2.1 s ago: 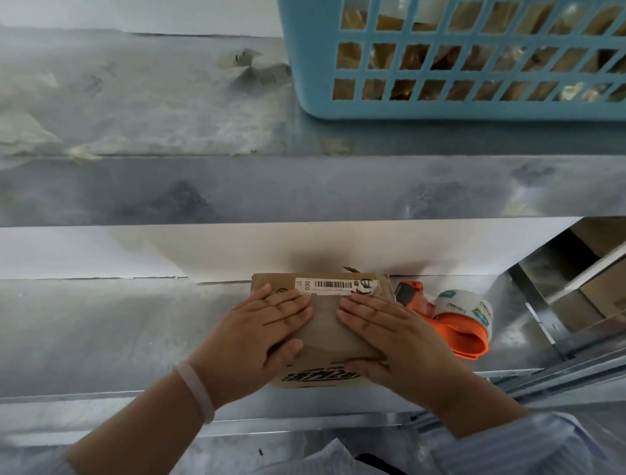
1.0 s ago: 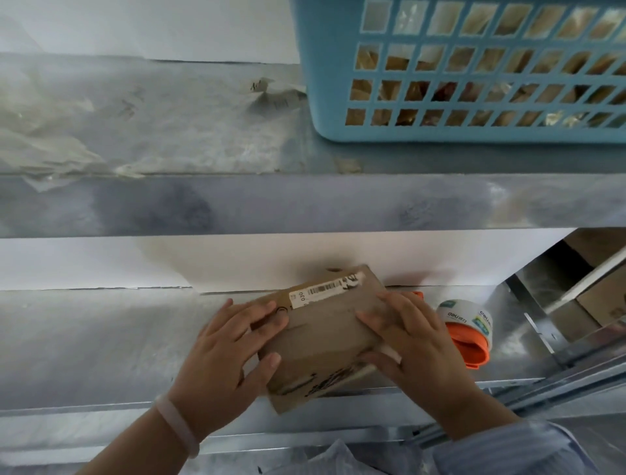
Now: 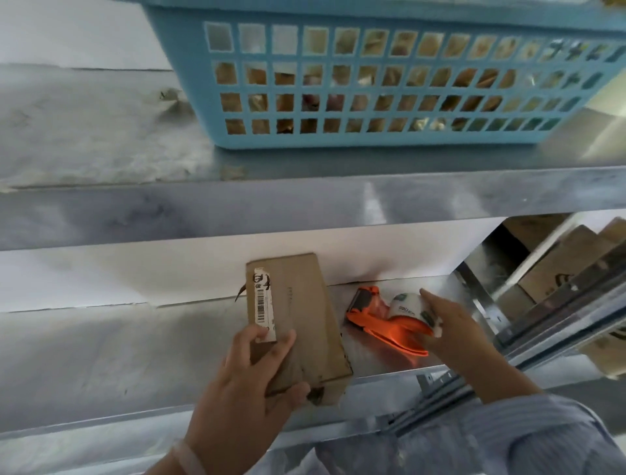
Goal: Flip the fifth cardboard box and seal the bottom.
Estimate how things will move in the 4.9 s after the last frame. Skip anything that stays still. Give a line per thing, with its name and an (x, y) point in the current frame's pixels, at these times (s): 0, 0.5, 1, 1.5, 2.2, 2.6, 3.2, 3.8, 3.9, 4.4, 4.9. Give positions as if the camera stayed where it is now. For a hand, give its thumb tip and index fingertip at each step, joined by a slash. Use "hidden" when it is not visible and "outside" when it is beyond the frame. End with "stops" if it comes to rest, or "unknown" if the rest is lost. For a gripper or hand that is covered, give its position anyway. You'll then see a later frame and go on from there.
small cardboard box with barcode label: (295, 328) (314, 332) (318, 361) stops
orange tape dispenser with tape roll: (395, 319) (411, 323) (463, 338) (424, 361) (449, 440) outside (430, 467) (488, 433) (499, 435) (506, 439) (502, 444)
left hand: (307, 386)/(292, 335) (320, 373)/(290, 330) (444, 333)/(444, 332) (376, 358)/(383, 342) (307, 299)/(338, 310) (340, 330)/(352, 329) (331, 299)/(345, 315) (387, 371)/(388, 338) (398, 378)/(402, 353) (389, 385)/(391, 374) (387, 393)/(385, 384)
right hand: (408, 341)/(423, 290) (416, 358)/(432, 316) (431, 388)/(453, 347) (465, 318)/(451, 293) (442, 434)/(418, 308) (414, 456)/(421, 376) outside/(417, 362) (429, 395)/(432, 384) (433, 391)/(435, 386) (439, 399)/(452, 397) (442, 402)/(459, 402)

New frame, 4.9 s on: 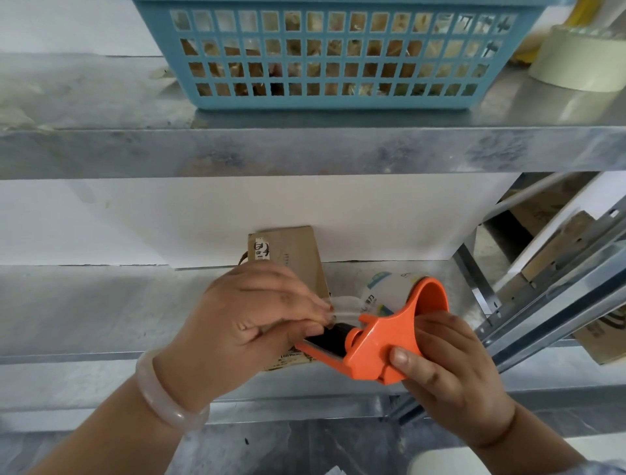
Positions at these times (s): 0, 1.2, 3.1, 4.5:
orange tape dispenser with tape roll: (379, 330) (390, 321) (394, 318) (358, 321)
left hand: (322, 312)/(326, 310) (335, 303)/(335, 291) (335, 314)/(350, 286) (321, 275)/(322, 275)
right hand: (391, 345)/(386, 329) (391, 338)/(395, 316) unknown

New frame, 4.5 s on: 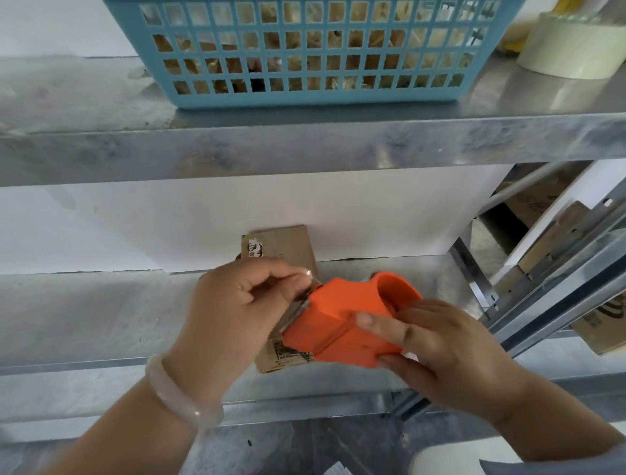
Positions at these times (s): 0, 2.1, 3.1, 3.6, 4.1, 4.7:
orange tape dispenser with tape roll: (352, 321) hidden hidden hidden (413, 339) (393, 317)
left hand: (312, 275)/(314, 275) (209, 322)/(211, 322) unknown

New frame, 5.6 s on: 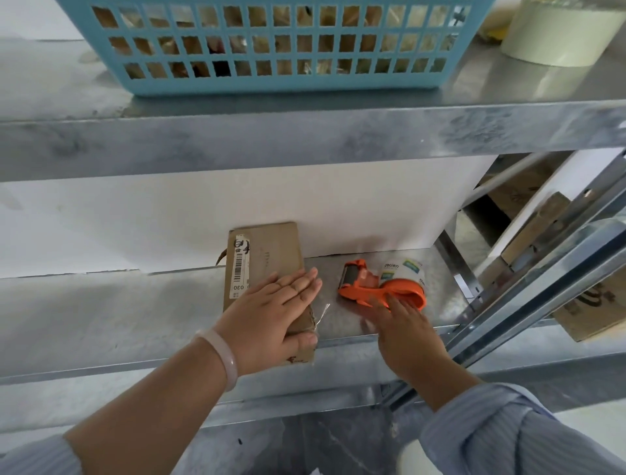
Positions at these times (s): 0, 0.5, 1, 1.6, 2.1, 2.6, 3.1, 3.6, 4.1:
left hand: (317, 332)/(316, 279) (319, 335)/(321, 274) (319, 336)/(320, 272) (279, 331)/(278, 303) (249, 330)/(247, 285) (235, 314)/(230, 286) (226, 312)/(227, 285) (262, 333)/(269, 317) (245, 332)/(255, 305)
right hand: (379, 323)/(368, 289) (323, 311)/(325, 322) (316, 310)/(313, 309) (292, 325)/(289, 298) (307, 320)/(300, 279) (296, 307)/(303, 282) (306, 300)/(308, 280) (286, 327)/(278, 308) (302, 324)/(286, 298)

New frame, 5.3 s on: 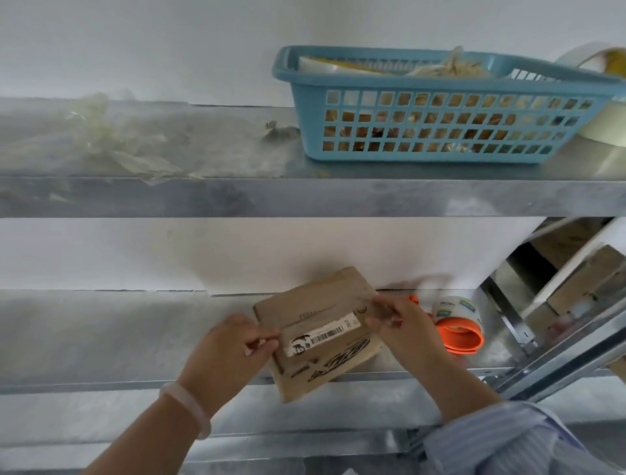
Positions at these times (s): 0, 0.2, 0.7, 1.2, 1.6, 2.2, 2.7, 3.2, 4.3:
small cardboard box with barcode label: (319, 331) (318, 328) (329, 330) (341, 325) stops
orange tape dispenser with tape roll: (452, 324) (452, 324) (452, 324) (441, 324) (446, 332) (479, 307) (479, 308) (502, 329) (443, 377)
left hand: (276, 340)/(282, 327) (289, 346)/(284, 305) (326, 385)/(318, 334) (329, 374)/(313, 319) (330, 332)/(320, 297) (512, 325)/(492, 326) (447, 324)/(453, 318) (455, 319)/(445, 312) (371, 312)/(387, 320)
right hand: (366, 318)/(371, 296) (368, 307)/(371, 282) (350, 338)/(358, 303) (453, 341)/(471, 292) (454, 356)/(468, 326) (458, 363)/(493, 332) (533, 311)/(530, 284) (539, 370)/(490, 293) (463, 411)/(450, 332)

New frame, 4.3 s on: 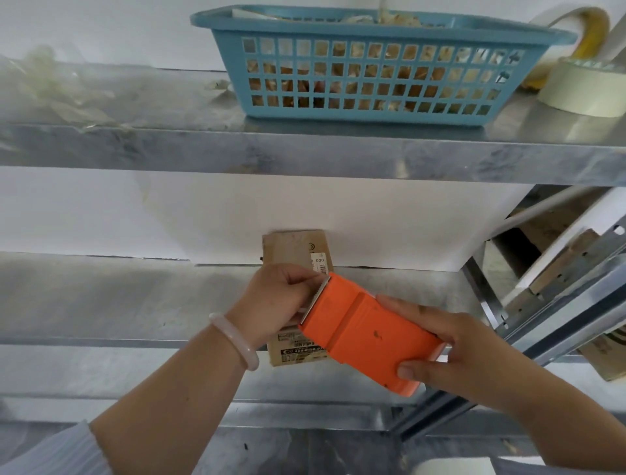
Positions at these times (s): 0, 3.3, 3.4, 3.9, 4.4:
orange tape dispenser with tape roll: (370, 334) (396, 350) (383, 344) (372, 336) (373, 350)
left hand: (323, 277)/(336, 285) (333, 310)/(345, 275) stops
right hand: (394, 371)/(383, 293) (403, 393)/(376, 326) (373, 361)/(359, 301) (359, 347)/(351, 305) (353, 345)/(348, 320)

